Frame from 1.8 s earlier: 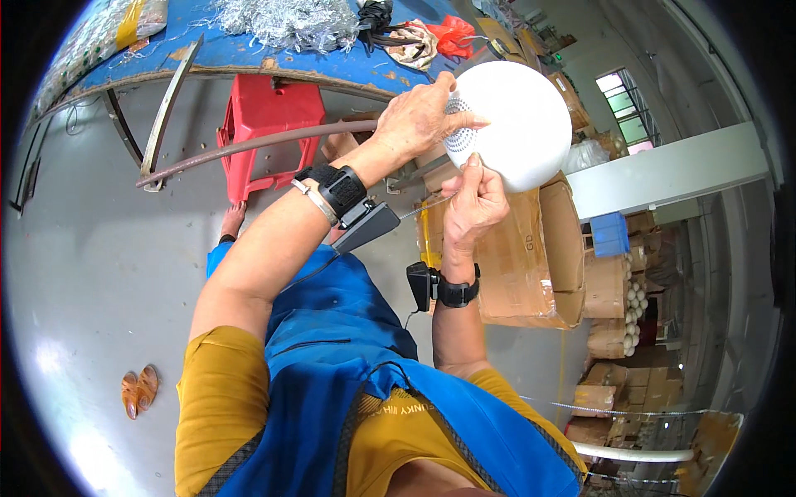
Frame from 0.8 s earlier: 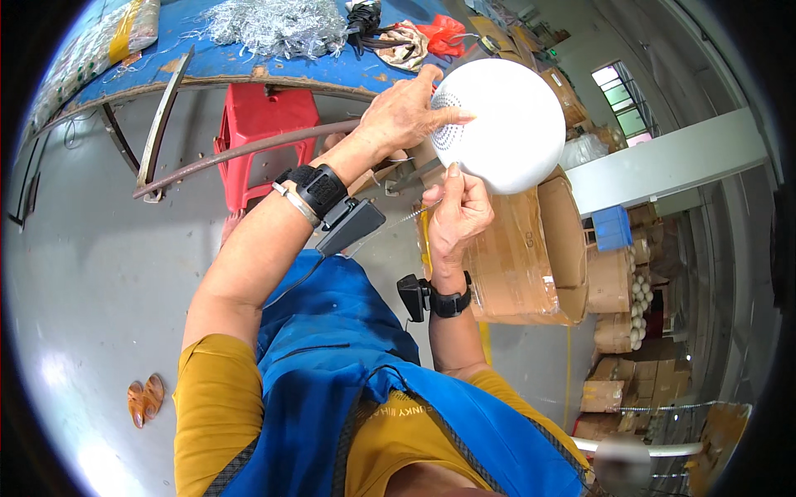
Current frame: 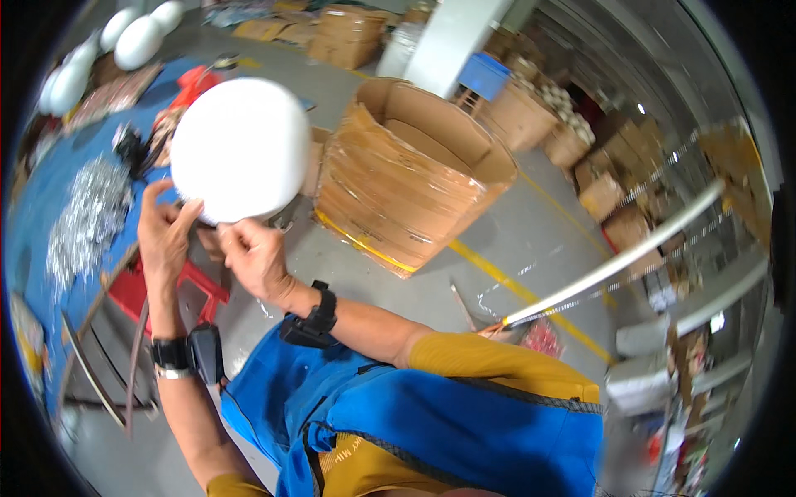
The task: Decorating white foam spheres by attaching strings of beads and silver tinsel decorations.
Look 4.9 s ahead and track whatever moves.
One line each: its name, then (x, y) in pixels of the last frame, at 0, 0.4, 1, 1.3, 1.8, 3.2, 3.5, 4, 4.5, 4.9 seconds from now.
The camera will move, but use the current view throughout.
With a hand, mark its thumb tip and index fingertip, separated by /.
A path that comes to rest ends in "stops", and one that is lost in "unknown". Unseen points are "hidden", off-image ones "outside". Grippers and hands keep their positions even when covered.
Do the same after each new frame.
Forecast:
silver bead string: (214, 227) (210, 227) (230, 231) (239, 219) (241, 218) (243, 214) (238, 230) (241, 225) (242, 218) (233, 241)
left hand: (193, 202)/(174, 188) (185, 192)/(171, 181) (203, 179)/(182, 176) (210, 174)/(187, 173) (219, 190)/(196, 176) (215, 192)/(201, 179) (219, 185)/(188, 168) (221, 180)/(194, 167) (224, 200)/(202, 174) (211, 180)/(184, 165)
right hand: (221, 231)/(227, 246) (218, 240)/(219, 253) (234, 231)/(235, 239) (239, 220)/(240, 231) (242, 217)/(242, 229) (244, 217)/(244, 223) (240, 231)/(240, 236) (243, 228)/(243, 235) (244, 221)/(242, 223) (235, 249)/(237, 249)

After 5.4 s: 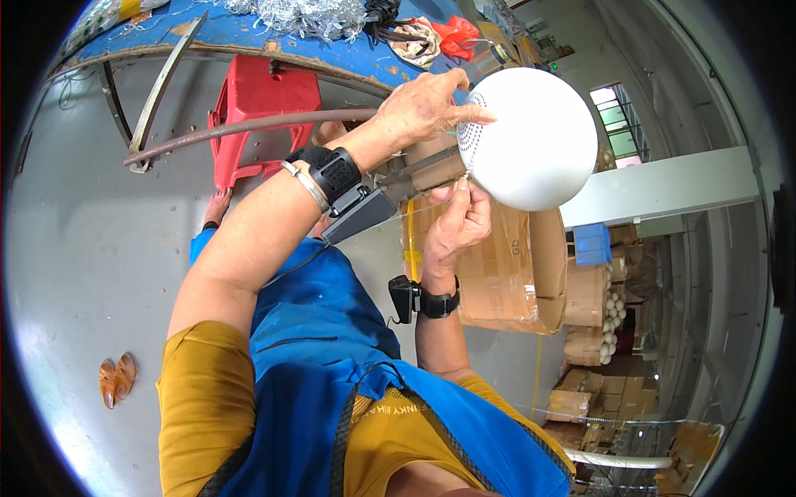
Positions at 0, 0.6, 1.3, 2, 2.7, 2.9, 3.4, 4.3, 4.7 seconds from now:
left hand: (488, 121)/(460, 91) (489, 126)/(460, 127) (480, 131)/(460, 100) (489, 140)/(462, 119) (480, 125)/(454, 92) (481, 126)/(455, 93) (478, 119)/(454, 100) (478, 140)/(451, 103) (480, 145)/(447, 89)
right hand: (464, 183)/(457, 184) (472, 182)/(466, 177) (475, 184)/(465, 187) (477, 174)/(470, 171) (474, 173)/(467, 173) (471, 171)/(466, 168) (469, 167)/(469, 160) (467, 166)/(464, 160) (467, 165)/(462, 158)

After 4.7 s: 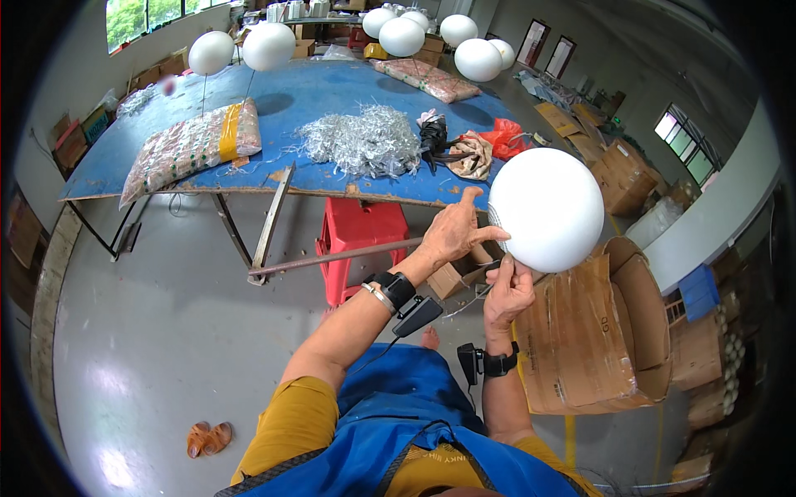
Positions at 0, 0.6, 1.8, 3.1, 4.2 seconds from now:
left hand: (509, 238)/(479, 198) (503, 229)/(488, 205) (515, 225)/(486, 197) (506, 217)/(489, 205) (501, 213)/(490, 204)
right hand: (509, 257)/(506, 252) (508, 251)/(503, 251) (521, 259)/(518, 264) stops

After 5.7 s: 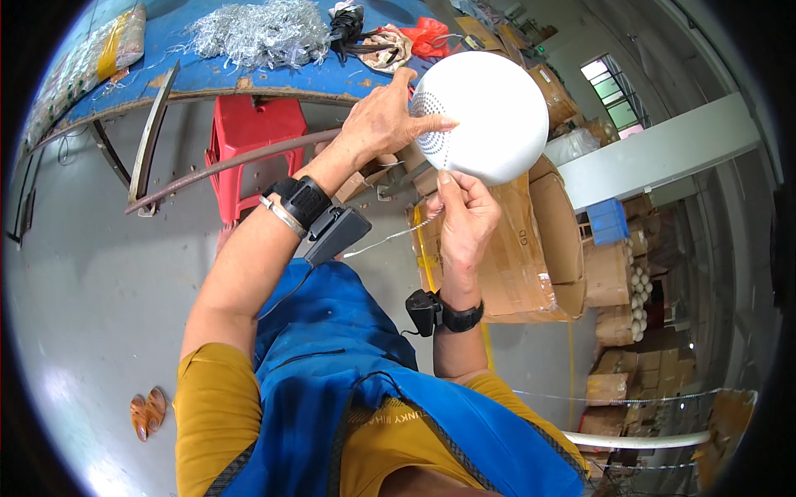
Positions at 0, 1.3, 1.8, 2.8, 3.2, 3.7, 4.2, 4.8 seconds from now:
white foam sphere: (480, 118) (478, 128) (481, 121) (479, 138) (481, 132) (481, 138) (477, 140) (485, 135)
left hand: (455, 131)/(409, 87) (452, 139)/(415, 93) (457, 131)/(416, 87) (452, 136)/(412, 100) (457, 135)/(416, 98) (458, 132)/(420, 113) (447, 142)/(420, 97) (454, 125)/(423, 96)

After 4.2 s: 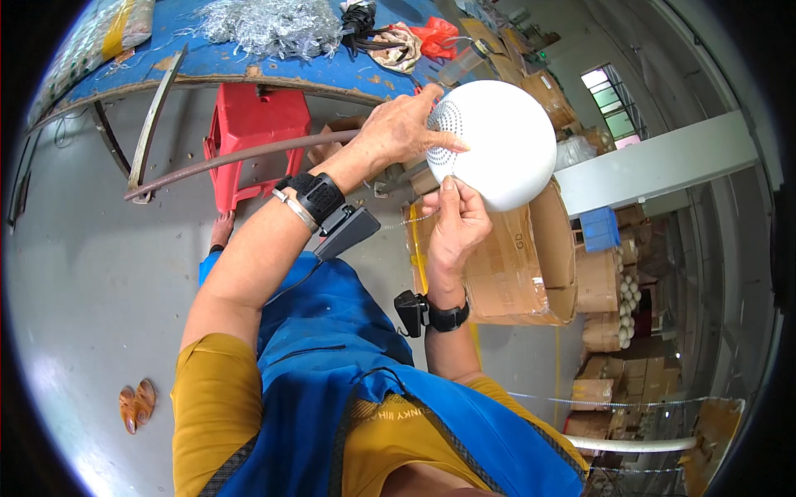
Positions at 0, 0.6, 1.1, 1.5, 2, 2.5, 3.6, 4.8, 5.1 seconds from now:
white foam sphere: (490, 145) (497, 142) (496, 147) (495, 148) (500, 141) (498, 142) (501, 144) (505, 133) (504, 135)
left hand: (461, 146)/(436, 99) (469, 129)/(439, 98) (461, 133)/(449, 113) (466, 153)/(435, 109) (468, 134)/(438, 90) (470, 132)/(439, 95) (468, 125)/(437, 113) (465, 126)/(439, 100) (464, 124)/(442, 105)

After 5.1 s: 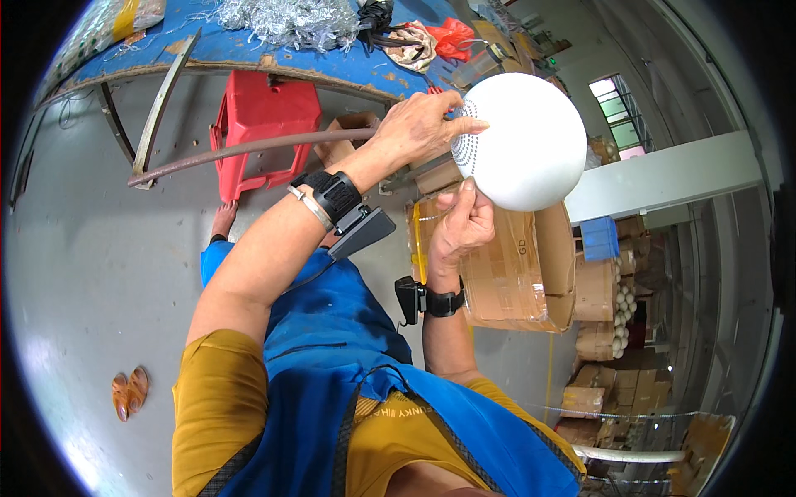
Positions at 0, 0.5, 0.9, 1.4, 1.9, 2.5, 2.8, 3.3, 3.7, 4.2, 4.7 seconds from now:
white foam sphere: (519, 142) (521, 138) (519, 137) (518, 138) (516, 131) (515, 130) (517, 131) (520, 129) (520, 133) (511, 128) (508, 129)
left hand: (481, 128)/(458, 108) (478, 147)/(452, 106) (480, 140)/(447, 104) (481, 138)/(452, 112) (480, 144)/(443, 110) (480, 138)/(450, 97) (481, 138)/(450, 97) (482, 128)/(457, 84) (481, 159)/(453, 105) (478, 140)/(438, 88) (478, 134)/(442, 91)
right hand: (469, 184)/(463, 179) (466, 185)/(458, 187) (473, 183)/(465, 185) (473, 176)/(463, 178) (480, 183)/(471, 185) (475, 180)/(465, 184) (474, 177)/(465, 180) stops

